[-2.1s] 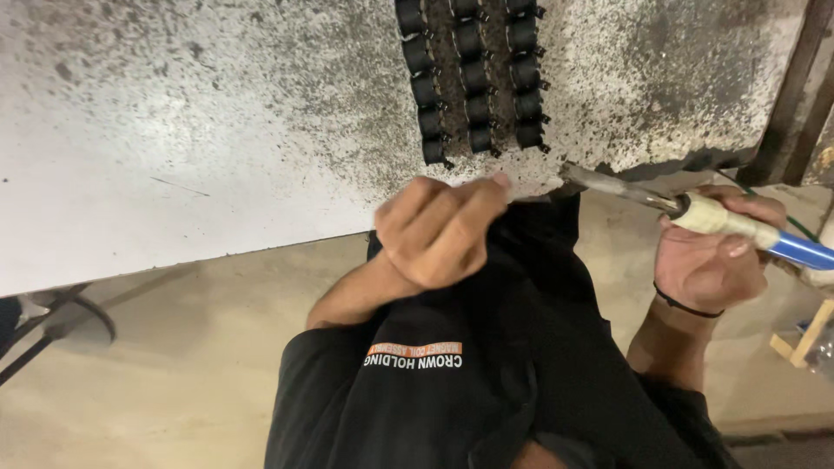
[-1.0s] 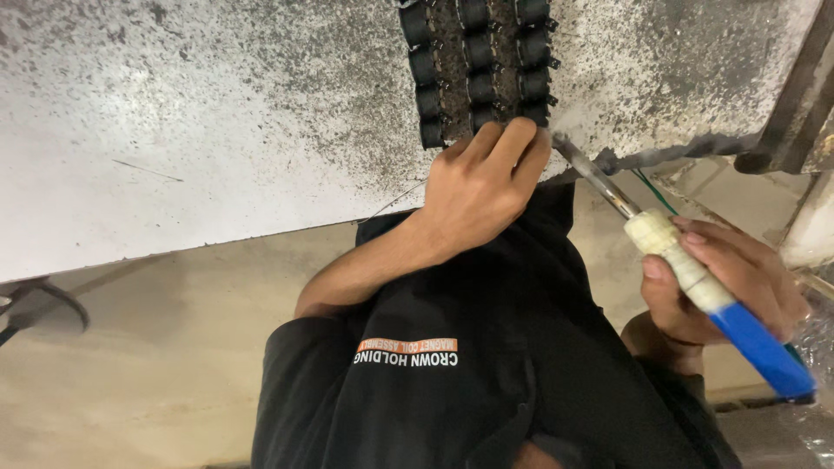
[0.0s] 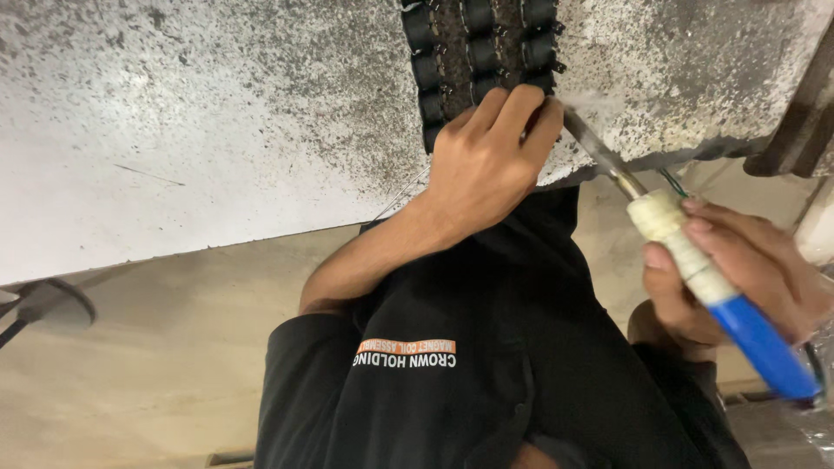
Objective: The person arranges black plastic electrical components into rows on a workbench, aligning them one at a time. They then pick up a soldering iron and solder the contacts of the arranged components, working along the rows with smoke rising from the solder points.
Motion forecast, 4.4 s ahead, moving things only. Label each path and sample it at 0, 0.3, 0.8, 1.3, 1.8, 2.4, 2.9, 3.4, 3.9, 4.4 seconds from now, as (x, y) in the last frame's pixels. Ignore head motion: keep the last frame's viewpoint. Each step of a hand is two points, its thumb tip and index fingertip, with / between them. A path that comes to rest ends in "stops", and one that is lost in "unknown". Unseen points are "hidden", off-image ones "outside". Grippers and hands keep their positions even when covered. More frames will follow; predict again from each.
soldering iron with blue and cream handle: (662, 221) (736, 185) (701, 176) (742, 160) (716, 130) (686, 124) (784, 107) outside outside outside
thin solder wire: (397, 199) (399, 195) (401, 186) (520, 110) (548, 22) hidden hidden hidden (303, 185) (303, 185)
left hand: (537, 133)/(546, 107) (522, 130)/(519, 117) (523, 103)/(536, 76) (489, 126)/(500, 101) (504, 41)/(529, 8) (523, 52)/(540, 23) outside outside outside outside
right hand: (656, 250)/(703, 232) (748, 201)/(781, 175) (708, 192)/(757, 175) (757, 177)/(797, 149) (729, 155)/(780, 135) (687, 151)/(735, 129) (800, 129)/outside outside outside outside

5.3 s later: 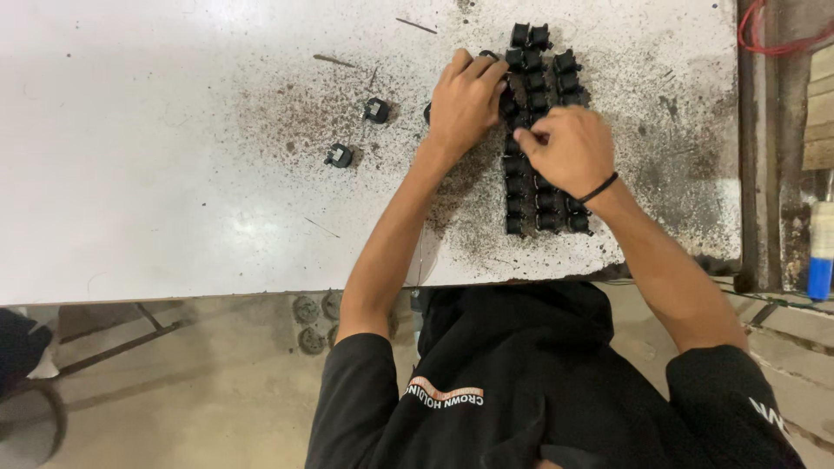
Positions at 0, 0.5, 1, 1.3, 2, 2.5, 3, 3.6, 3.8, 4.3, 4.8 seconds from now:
black plastic coil component: (489, 60) (458, 44) (447, 37) stops
black plastic coil component: (540, 36) (540, 36) (540, 36) (540, 36) (540, 36) (540, 36) (540, 36) (540, 36) (540, 36) (541, 40) (557, 31)
black plastic coil component: (520, 35) (520, 35) (520, 35) (519, 33) (492, 38) (492, 40) (497, 41) (503, 41) (503, 42) (500, 42) hidden
left hand: (497, 85)/(502, 64) (455, 62)/(458, 37) (492, 74)/(488, 64) (492, 65)/(499, 50) (488, 39)/(489, 23) (497, 44)/(496, 29) (504, 40)/(499, 27) (510, 38)/(509, 23) (510, 42)/(508, 28) (504, 42)/(509, 25) (528, 59)/(525, 46)
right hand: (521, 134)/(537, 138) (516, 66)/(513, 56) (505, 61)/(507, 55) (528, 22)/(522, 10) (506, 40)/(497, 40) (519, 127)/(535, 130) (510, 124)/(527, 137) (520, 74)/(527, 73) (516, 73)/(521, 81) (554, 35)/(540, 27) (568, 26)/(561, 22)

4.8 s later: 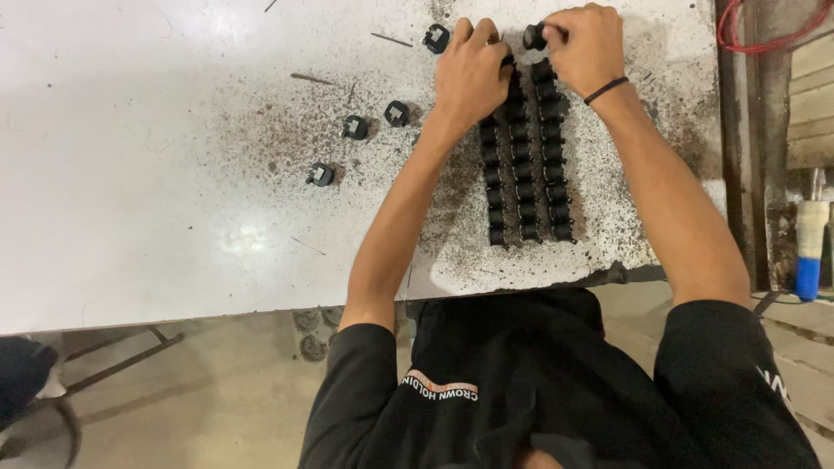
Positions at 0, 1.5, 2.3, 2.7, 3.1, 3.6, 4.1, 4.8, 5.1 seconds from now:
black plastic coil component: (321, 175) (288, 159) (487, 51) (495, 58) (580, 93) (570, 83) (569, 88) hidden hidden
black plastic coil component: (356, 128) (359, 113) (600, 77) (570, 85) (568, 100) (567, 119) hidden hidden hidden
black plastic coil component: (397, 113) (360, 87) hidden hidden hidden (620, 92) (599, 88) (608, 116) (565, 147)
black plastic coil component: (437, 38) hidden (615, 51) (617, 56) (617, 56) (617, 56) hidden hidden hidden
black plastic coil component: (534, 36) hidden hidden (654, 83) stops
left hand: (509, 64)/(505, 51) (289, 159)/(289, 142) (488, 57)/(487, 35) (486, 70)/(491, 45) (559, 105)/(576, 77) (556, 87)/(562, 74) (555, 110)/(569, 76) (557, 135)/(580, 85) (557, 135)/(571, 91)
right hand: (547, 29)/(540, 25) (349, 121)/(361, 97) (592, 90)/(597, 80) (565, 91)/(573, 85) (602, 105)/(604, 84) (572, 137)/(575, 131) (600, 93)/(604, 82) (627, 121)/(621, 105) (574, 162)/(579, 159)

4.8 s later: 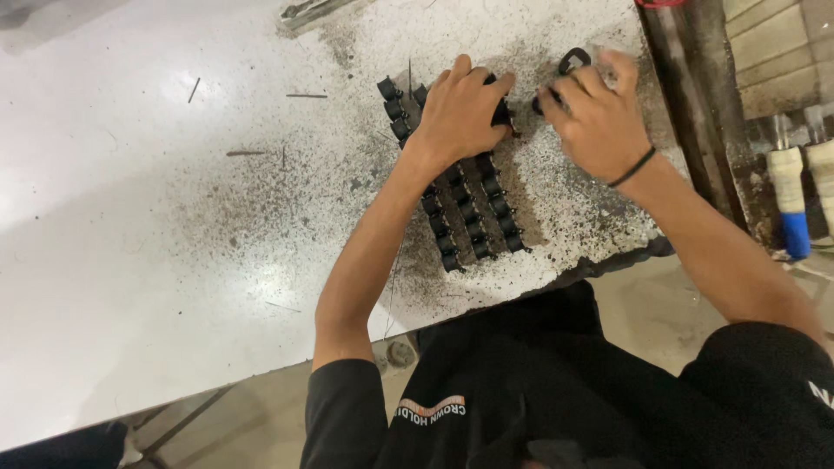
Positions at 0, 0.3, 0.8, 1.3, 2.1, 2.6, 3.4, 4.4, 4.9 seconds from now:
soldering iron with blue and cream handle: (784, 167) (784, 167) (784, 167) (784, 167) (784, 167) (784, 167) (753, 292) (665, 256) (663, 259)
thin solder wire: (392, 289) (392, 289) (392, 289) (392, 289) (401, 329) hidden hidden (430, 235) (468, 211)
black plastic coil component: (543, 102) (511, 143) hidden hidden hidden hidden hidden hidden hidden
black plastic coil component: (575, 61) (575, 61) (536, 180) hidden hidden hidden hidden hidden hidden
left hand: (501, 131)/(509, 76) (503, 130)/(505, 82) (513, 153)/(518, 70) (395, 93)/(404, 52) (427, 186)/(433, 180) (510, 165)/(512, 159) (599, 296)/(610, 296) (515, 205)/(524, 181) (533, 222)/(533, 206)
right hand: (563, 102)/(551, 89) (522, 157)/(527, 152) (545, 181)/(548, 173) (440, 73)/(448, 76) (553, 215)/(560, 194) (530, 193)/(528, 183) (723, 316)/(764, 322) (688, 269)/(706, 244) (691, 278)/(706, 257)

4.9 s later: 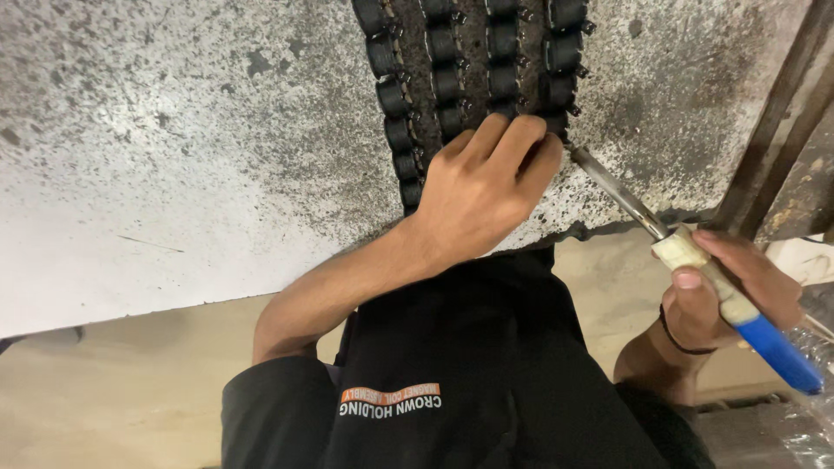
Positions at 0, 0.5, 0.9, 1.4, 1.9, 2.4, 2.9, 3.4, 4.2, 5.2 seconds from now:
soldering iron with blue and cream handle: (682, 251) (702, 251) (701, 228) (678, 227) (713, 197) (708, 190) (729, 154) (754, 145) (749, 92) (791, 20)
thin solder wire: (467, 166) (524, 137) (567, 115) (570, 98) (573, 79) (576, 58) (578, 36) (495, 123) (382, 241) hidden
left hand: (540, 162)/(548, 142) (528, 171)/(553, 139) (531, 130)/(551, 101) (544, 128)/(564, 104) (534, 91)/(557, 60) (539, 102)/(572, 58) (526, 61)/(550, 28) (531, 78)/(571, 35) (549, 4)/outside outside
right hand: (691, 268)/(713, 238) (701, 262)/(731, 230) (715, 241)/(729, 215) (684, 253)/(714, 220) (729, 217)/(752, 190) (704, 215)/(737, 174) (748, 170)/(762, 143) (753, 159)/(787, 124) (748, 126)/(786, 88) (802, 37)/outside

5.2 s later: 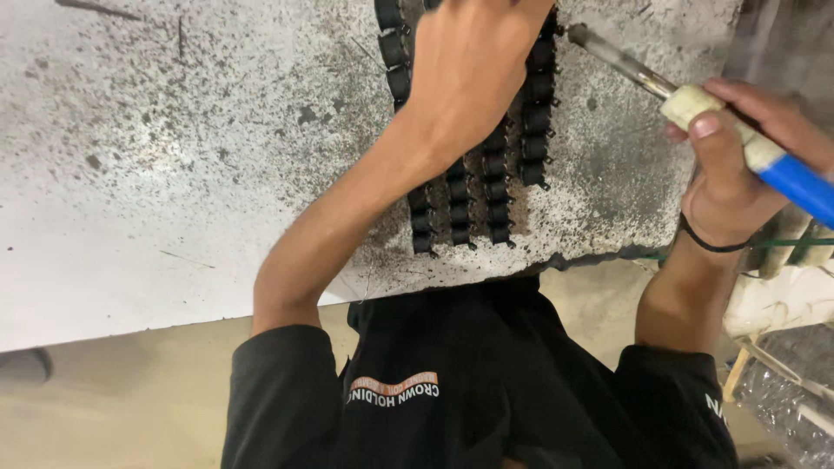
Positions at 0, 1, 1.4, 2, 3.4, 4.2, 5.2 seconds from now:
soldering iron with blue and cream handle: (693, 109) (700, 97) (652, 90) (638, 72) (632, 103) (636, 156) (629, 188)
thin solder wire: hidden (363, 287) (365, 279) (364, 285) (372, 284) (520, 79) (513, 111)
left hand: (508, 18)/outside (538, 42)/(560, 3) (459, 26)/outside (500, 33)/(517, 2) (492, 56)/(514, 13) (487, 97)/(501, 76) (483, 130)/(497, 104)
right hand: (706, 120)/(719, 97) (710, 115)/(729, 87) (664, 97)/(677, 68) (651, 102)/(664, 63) (645, 128)/(662, 97) (648, 168)/(670, 140) (638, 200)/(675, 176)

